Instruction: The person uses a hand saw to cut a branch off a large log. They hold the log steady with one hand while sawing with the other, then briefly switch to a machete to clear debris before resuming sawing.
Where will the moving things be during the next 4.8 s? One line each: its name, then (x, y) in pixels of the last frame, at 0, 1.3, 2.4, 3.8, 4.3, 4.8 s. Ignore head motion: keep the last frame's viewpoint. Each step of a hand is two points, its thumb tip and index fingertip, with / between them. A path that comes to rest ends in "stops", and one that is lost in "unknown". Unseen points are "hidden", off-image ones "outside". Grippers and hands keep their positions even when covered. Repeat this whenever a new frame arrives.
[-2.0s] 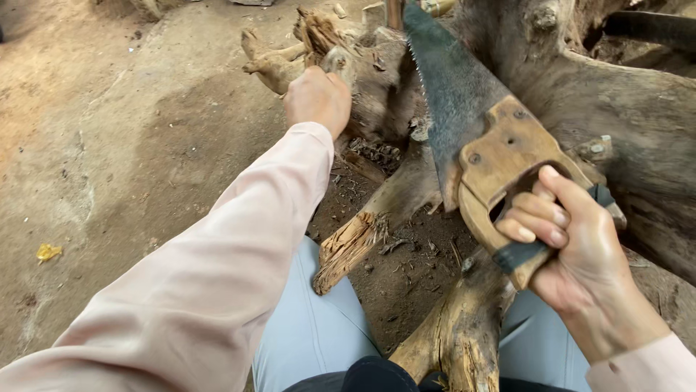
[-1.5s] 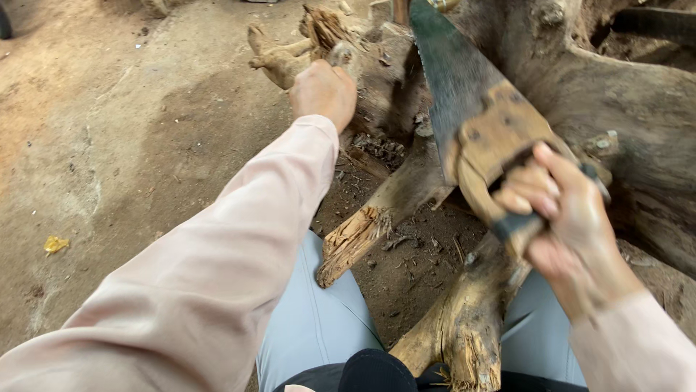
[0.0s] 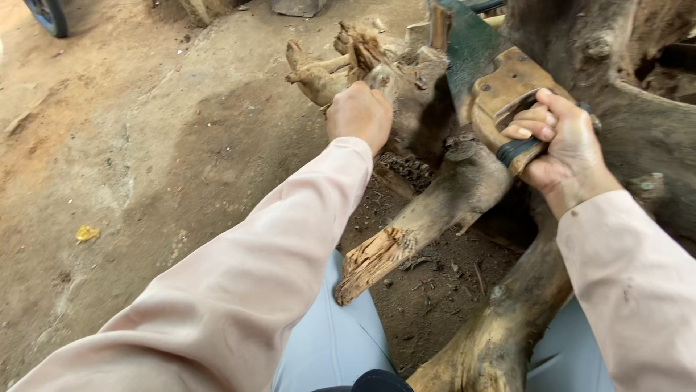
hand saw with wooden handle: (495, 78) (521, 139) (513, 123) (499, 101) (526, 149) (528, 160)
right hand: (541, 97)/(559, 116) (577, 169)/(595, 192) (574, 156)/(593, 175) (550, 124)/(567, 142) (578, 185)/(594, 201) (578, 189)/(596, 212)

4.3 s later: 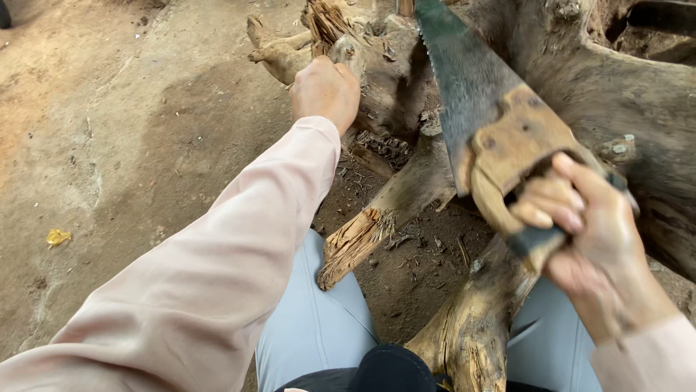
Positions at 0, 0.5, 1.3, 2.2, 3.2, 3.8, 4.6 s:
hand saw with wooden handle: (500, 118) (502, 129) (469, 49) (473, 74) (477, 70) (470, 60) (476, 74)
left hand: (338, 64)/(333, 79) (340, 64)/(335, 80) (340, 60)/(336, 77) (337, 60)/(328, 74) (338, 62)/(331, 80) (335, 63)/(322, 77) (332, 64)/(319, 77)
right hand: (552, 152)/(568, 167) (552, 156)/(569, 179) (512, 59)/(526, 81) (555, 80)/(545, 115) (554, 77)/(547, 109) (551, 65)/(542, 97) (556, 91)/(545, 120)

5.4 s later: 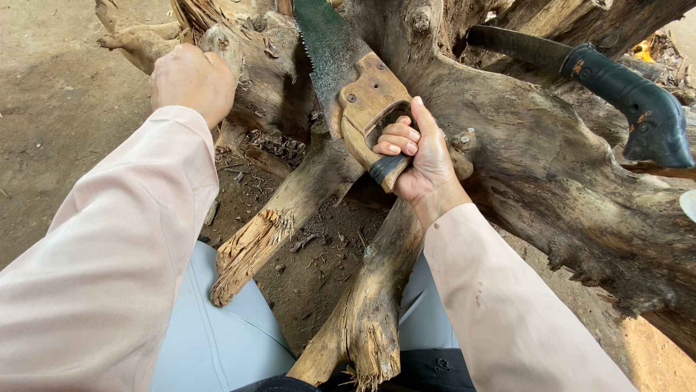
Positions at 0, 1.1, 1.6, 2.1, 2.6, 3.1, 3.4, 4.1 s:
hand saw with wooden handle: (353, 78) (355, 80) (353, 79) (371, 93) (384, 118) (357, 79) (356, 76) (341, 41)
left hand: (207, 55)/(199, 74) (207, 58)/(198, 75) (208, 56)/(198, 74) (211, 56)/(202, 77) (214, 54)/(207, 74) (218, 56)/(213, 79) (217, 56)/(208, 77) (217, 53)/(218, 76)
right hand: (420, 96)/(413, 121) (419, 99)/(412, 123) (419, 96)/(414, 122) (439, 100)/(442, 136) (448, 129)/(450, 159) (423, 97)/(427, 126) (421, 92)/(426, 122) (397, 51)/(397, 75)

